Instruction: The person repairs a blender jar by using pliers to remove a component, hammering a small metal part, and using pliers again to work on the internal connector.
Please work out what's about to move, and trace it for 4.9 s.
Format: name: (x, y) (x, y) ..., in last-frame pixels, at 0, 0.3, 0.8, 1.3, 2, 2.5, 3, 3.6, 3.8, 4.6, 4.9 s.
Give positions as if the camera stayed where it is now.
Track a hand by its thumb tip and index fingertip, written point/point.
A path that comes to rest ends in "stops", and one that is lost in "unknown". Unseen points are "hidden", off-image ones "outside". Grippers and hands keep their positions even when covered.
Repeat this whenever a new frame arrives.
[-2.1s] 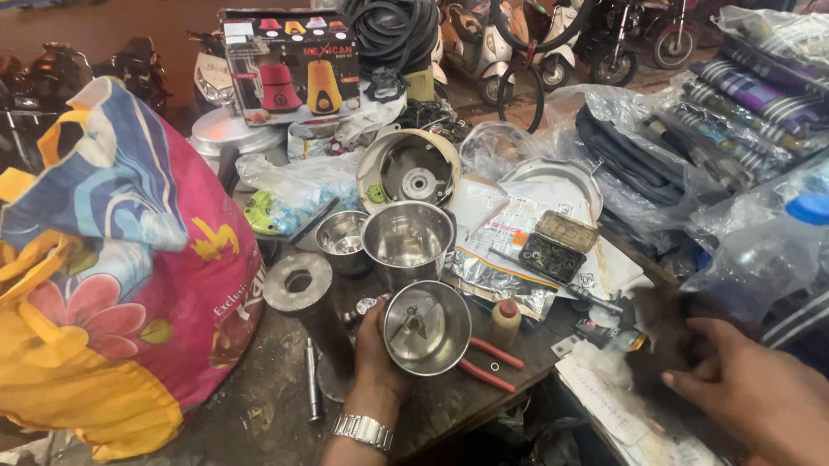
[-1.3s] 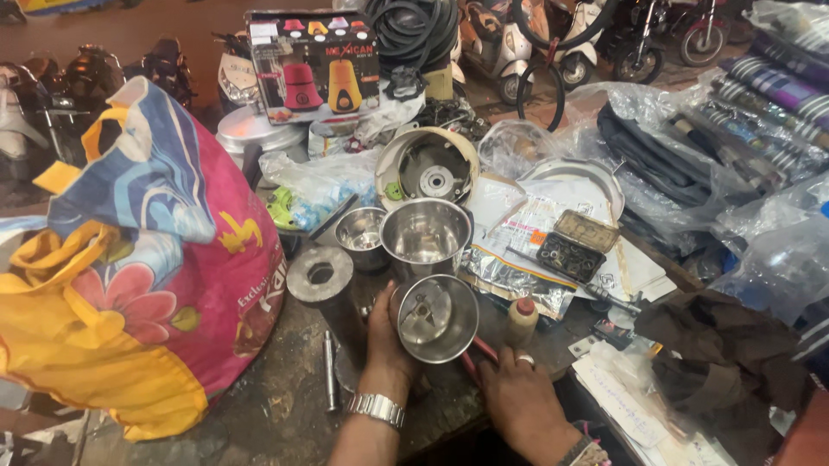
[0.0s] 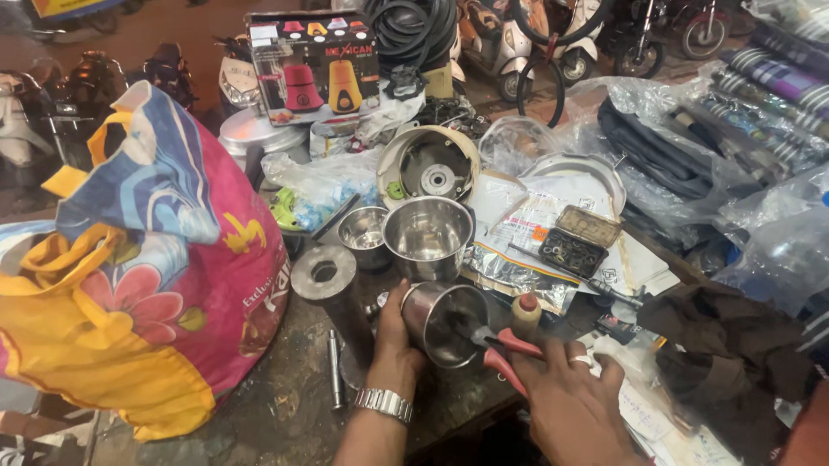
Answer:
small steel blender jar: (447, 324) (448, 317) (452, 320) (450, 323) (451, 322) (450, 308) (457, 310) (445, 319) (440, 313) (442, 303) (448, 307)
red-handled pliers: (501, 349) (499, 331) (475, 321) (471, 332) (485, 343) (476, 305) (464, 304) (468, 326) (478, 331) (518, 325) (479, 299)
left hand: (405, 282)/(434, 285) (401, 283)/(431, 283) (408, 281)/(438, 283) (409, 281)/(434, 281) (403, 288)/(435, 282) (402, 291)/(441, 281) (406, 285)/(435, 281) (399, 287)/(423, 284) (389, 284)/(416, 281) (400, 293)/(429, 283) (403, 292)/(433, 286)
right hand: (543, 414)/(512, 359) (534, 360)/(513, 314) (519, 348)/(511, 306) (529, 359)/(532, 330) (545, 389)/(523, 338) (524, 324)/(499, 265) (508, 316)/(502, 271) (510, 337)/(493, 283) (547, 376)/(515, 315) (583, 368)/(529, 305) (535, 315)/(507, 266)

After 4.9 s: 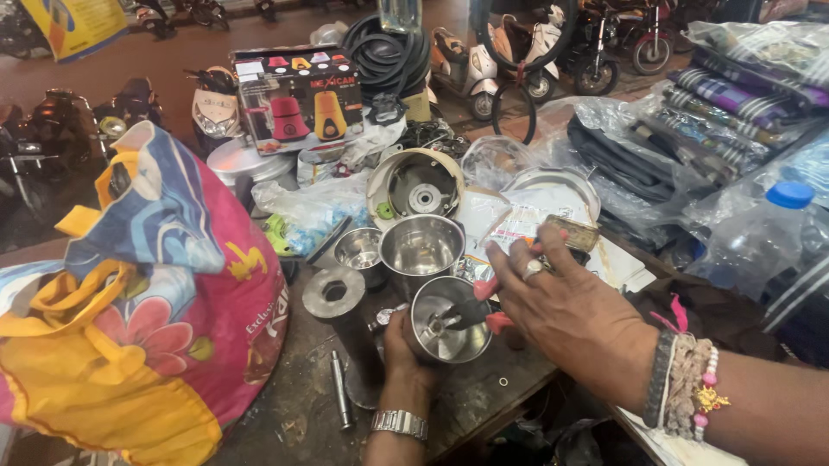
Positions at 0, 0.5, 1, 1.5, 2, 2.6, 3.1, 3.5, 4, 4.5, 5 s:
small steel blender jar: (448, 320) (461, 323) (458, 332) (449, 321) (450, 324) (450, 332) (451, 337) (451, 338) (454, 339) stops
red-handled pliers: (490, 307) (475, 315) (518, 357) (559, 415) (479, 397) stops
left hand: (404, 309)/(432, 300) (417, 303)/(445, 295) (411, 301)/(436, 298) (402, 306)/(428, 296) (406, 310)/(434, 301) (417, 313)/(435, 309) (419, 316)/(443, 314) (419, 319)/(426, 315) (425, 319)/(418, 316) (428, 316)/(442, 316) (427, 321)/(412, 316)
right hand: (538, 319)/(507, 275) (525, 325)/(491, 283) (549, 344)/(522, 321) (618, 442)/(566, 398) (500, 355)/(498, 342) (463, 337)/(463, 336) (459, 346)/(462, 335) (463, 342)/(466, 336) (466, 344)/(470, 344) (468, 346)/(476, 351) (472, 342)/(476, 344)

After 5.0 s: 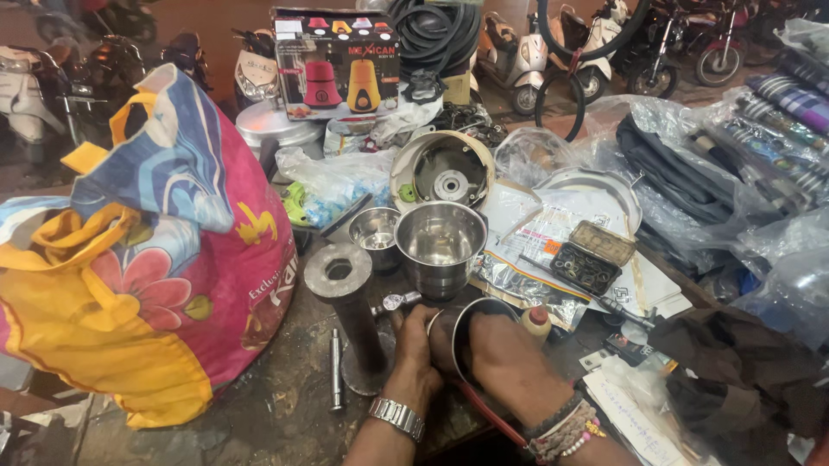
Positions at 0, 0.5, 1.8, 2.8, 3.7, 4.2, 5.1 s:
small steel blender jar: (464, 339) (464, 341) (463, 317) (459, 338) (457, 332) (455, 324) (464, 342)
red-handled pliers: (479, 404) (479, 404) (479, 404) (479, 404) (490, 389) (537, 376) (519, 394)
left hand: (433, 312)/(419, 304) (436, 307)/(412, 298) (419, 296)/(444, 295) (438, 299)/(427, 301) (417, 283)/(439, 288) (417, 275)/(434, 281) (449, 292)/(449, 289)
right hand: (478, 340)/(481, 344) (473, 342)/(484, 339) (521, 337)/(527, 328) (484, 361)/(475, 349) (503, 409)/(509, 400) (570, 443)/(564, 421) (541, 462)/(523, 440)

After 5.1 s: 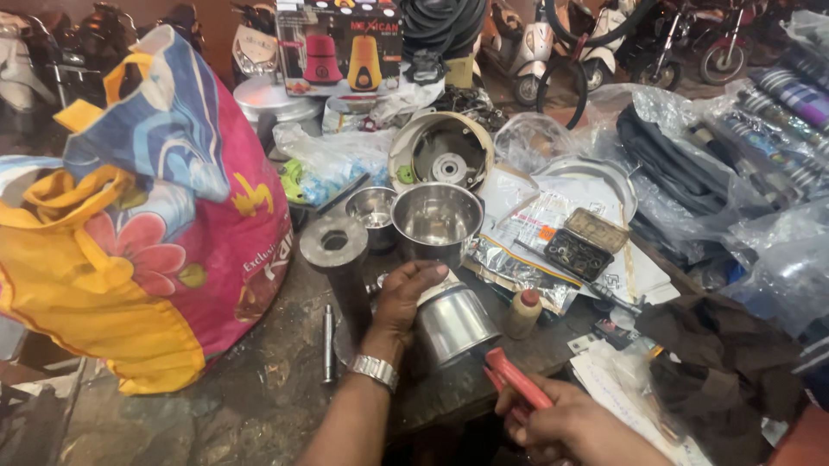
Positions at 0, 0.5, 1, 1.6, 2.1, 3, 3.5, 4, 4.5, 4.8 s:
small steel blender jar: (453, 321) (450, 302) (432, 276) (422, 268) (433, 288) (453, 309) (455, 300) (441, 293) (453, 309) (455, 314)
red-handled pliers: (505, 371) (527, 370) (558, 384) (526, 376) (450, 361) (494, 342) stops
left hand: (441, 272)/(440, 269) (406, 258)/(419, 257) (386, 264)/(414, 252) (390, 268)/(416, 254) (393, 270)/(427, 263) (464, 281)/(446, 266) (402, 270)/(425, 269) (407, 273)/(433, 266) (424, 271)/(434, 274) (427, 274)/(439, 277)
right hand: (524, 437)/(507, 417) (561, 443)/(544, 417) (588, 448)/(571, 417) (552, 427)/(529, 375) (473, 373)/(480, 359) (527, 339)/(528, 321) (474, 384)/(470, 361) (499, 368)/(503, 339) (465, 318)/(456, 301) (457, 318)/(457, 314)

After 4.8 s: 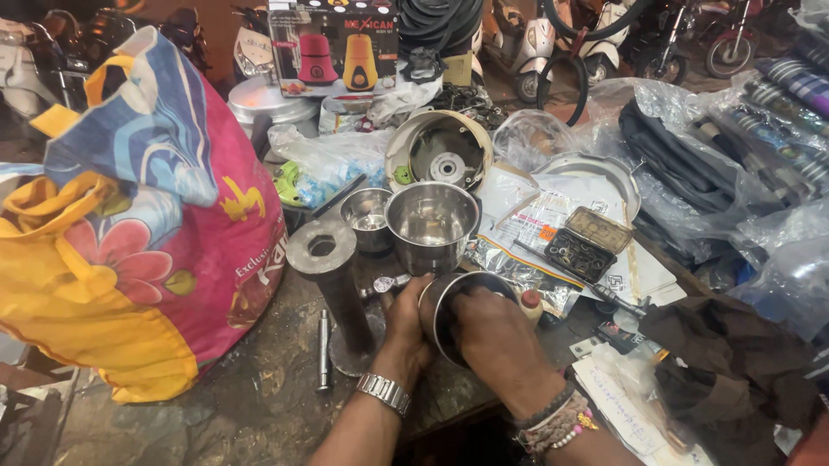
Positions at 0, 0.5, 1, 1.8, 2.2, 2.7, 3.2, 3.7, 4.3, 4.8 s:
small steel blender jar: (456, 316) (444, 294) (462, 313) (451, 325) stops
wooden-handled ball-peen hammer: (386, 296) (386, 296) (386, 296) (386, 296) (386, 296) (405, 331) (401, 321) (401, 316) (399, 344) (390, 340)
slim steel punch rod: (324, 349) (324, 349) (324, 349) (326, 345) (338, 350) (386, 356) (396, 335) (399, 332) (385, 343) (347, 340)
left hand: (427, 274)/(440, 278) (419, 274)/(452, 272) (385, 318)/(404, 323) (338, 376)/(308, 360) (350, 355)/(336, 344) (399, 358)/(385, 339) (406, 337)/(390, 304) (408, 336)/(394, 306) (393, 349)/(387, 321) (364, 336)/(350, 324)
right hand: (458, 320)/(458, 316) (505, 316)/(500, 280) (495, 355)/(485, 337) (511, 369)/(511, 340) (508, 366)/(515, 345) (423, 420)/(410, 385) (412, 419)/(417, 401) (409, 407)/(414, 397) (398, 420)/(398, 383) (387, 363)/(380, 361)

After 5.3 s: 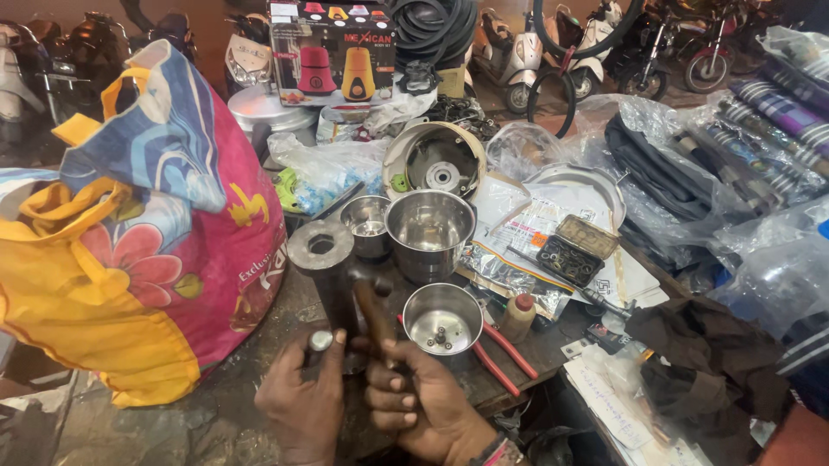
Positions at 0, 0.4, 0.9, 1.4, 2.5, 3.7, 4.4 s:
wooden-handled ball-peen hammer: (376, 321) (462, 283) (551, 295) (532, 280) (524, 283) (517, 255) (533, 275)
slim steel punch rod: (319, 344) (355, 345) (443, 275) (433, 283) (437, 295) (441, 285) (430, 291)
left hand: (339, 336)/(321, 328) (374, 339)/(356, 321) (463, 279)/(447, 265) (447, 290)/(434, 275) (453, 287)/(442, 274) (457, 291)/(454, 276) (441, 283)/(436, 268)
right hand: (392, 344)/(365, 349) (476, 326)/(435, 309) (532, 313)/(535, 299) (544, 310)/(558, 279) (534, 311)/(548, 283) (539, 293)/(547, 245) (545, 313)/(554, 277)

